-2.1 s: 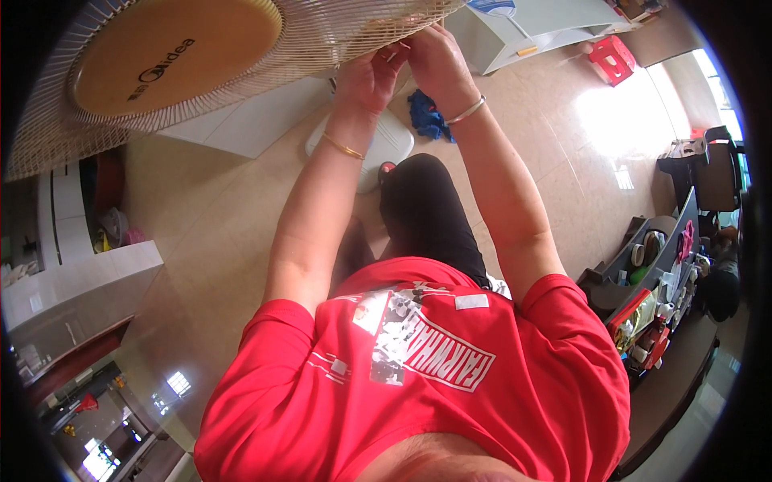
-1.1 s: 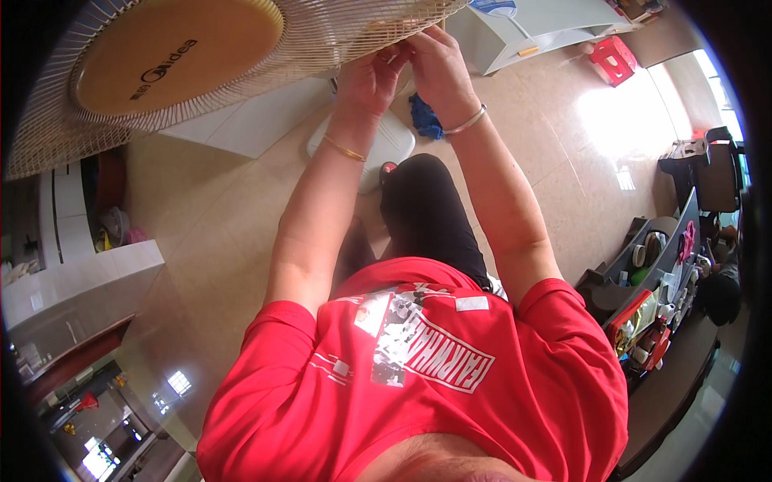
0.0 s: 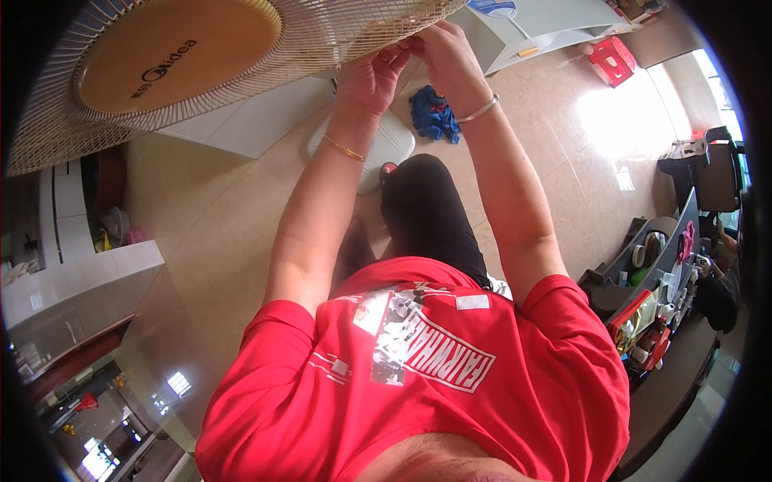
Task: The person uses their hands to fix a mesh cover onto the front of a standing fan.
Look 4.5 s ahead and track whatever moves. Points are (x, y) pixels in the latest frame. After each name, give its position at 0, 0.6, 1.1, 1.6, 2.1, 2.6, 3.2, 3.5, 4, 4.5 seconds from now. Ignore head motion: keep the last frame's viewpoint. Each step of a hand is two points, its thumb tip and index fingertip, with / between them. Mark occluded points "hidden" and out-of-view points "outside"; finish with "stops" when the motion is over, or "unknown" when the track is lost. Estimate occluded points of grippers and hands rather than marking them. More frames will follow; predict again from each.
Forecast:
wire mesh fan cover with yellow hub: (179, 54) (175, 57) (181, 55) (179, 52) (182, 54) (180, 53) (184, 50) (182, 50) (184, 47) (194, 43)

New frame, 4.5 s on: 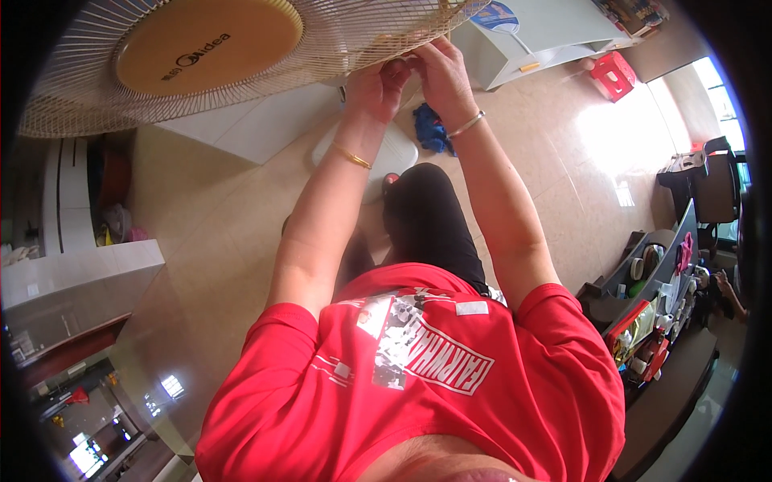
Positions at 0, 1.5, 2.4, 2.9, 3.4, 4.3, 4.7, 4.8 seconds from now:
right hand: (407, 48)/(402, 40) (409, 44)/(408, 40) (409, 43)/(418, 28) (406, 42)/(418, 20) (419, 40)/(415, 33) (411, 42)/(407, 33) stops

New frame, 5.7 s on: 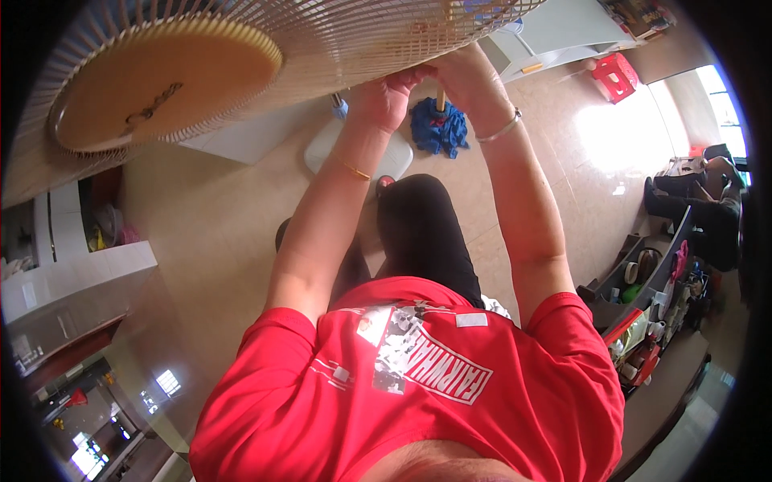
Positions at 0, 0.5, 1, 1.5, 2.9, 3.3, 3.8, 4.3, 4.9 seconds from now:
wire mesh fan cover with yellow hub: (166, 88) (207, 67) outside (363, 10) (198, 64) (203, 56) (211, 52) (216, 47) (219, 43)
left hand: (393, 47)/(400, 37) (398, 47)/(405, 40) (425, 52)/(427, 53) (434, 60)/(433, 57) (386, 52)/(382, 53) (388, 53)/(382, 52) (391, 51)/(392, 49) (392, 52)/(396, 47) (397, 50)/(398, 44)
right hand: (408, 47)/(404, 37) (403, 35)/(398, 38) (438, 41)/(431, 35) (438, 37)/(437, 30) (395, 41)/(391, 45) (395, 37)/(394, 40) (400, 38)/(399, 40) (401, 45)/(399, 42) (402, 43)/(404, 37)

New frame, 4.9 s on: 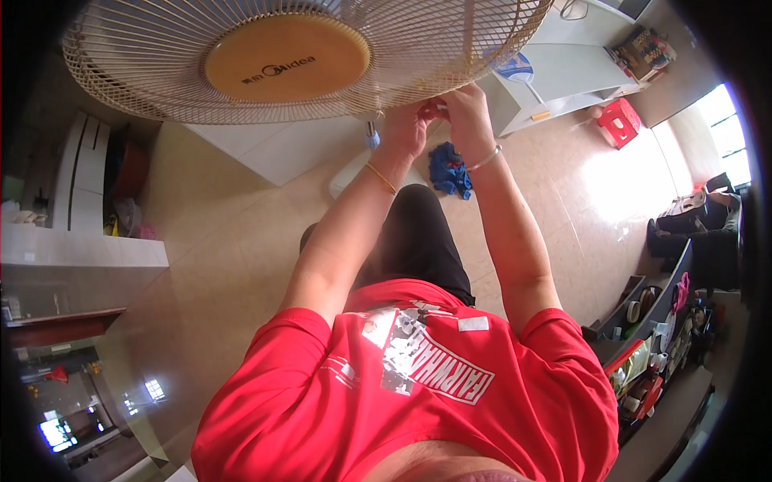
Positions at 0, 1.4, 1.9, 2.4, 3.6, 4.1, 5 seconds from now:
wire mesh fan cover with yellow hub: (287, 59) (237, 64) (222, 67) (221, 66) (215, 70) (214, 70) (216, 64)
left hand: (431, 90)/(432, 85) (407, 88)/(420, 85) (402, 88)/(406, 88) (415, 80)/(426, 78) (407, 78)/(423, 75) stops
right hand: (435, 84)/(437, 80) (417, 87)/(411, 84) (426, 83)/(428, 82) (430, 78)/(427, 78) (428, 77)/(428, 73) (427, 82)/(426, 77) (428, 73)/(423, 74)

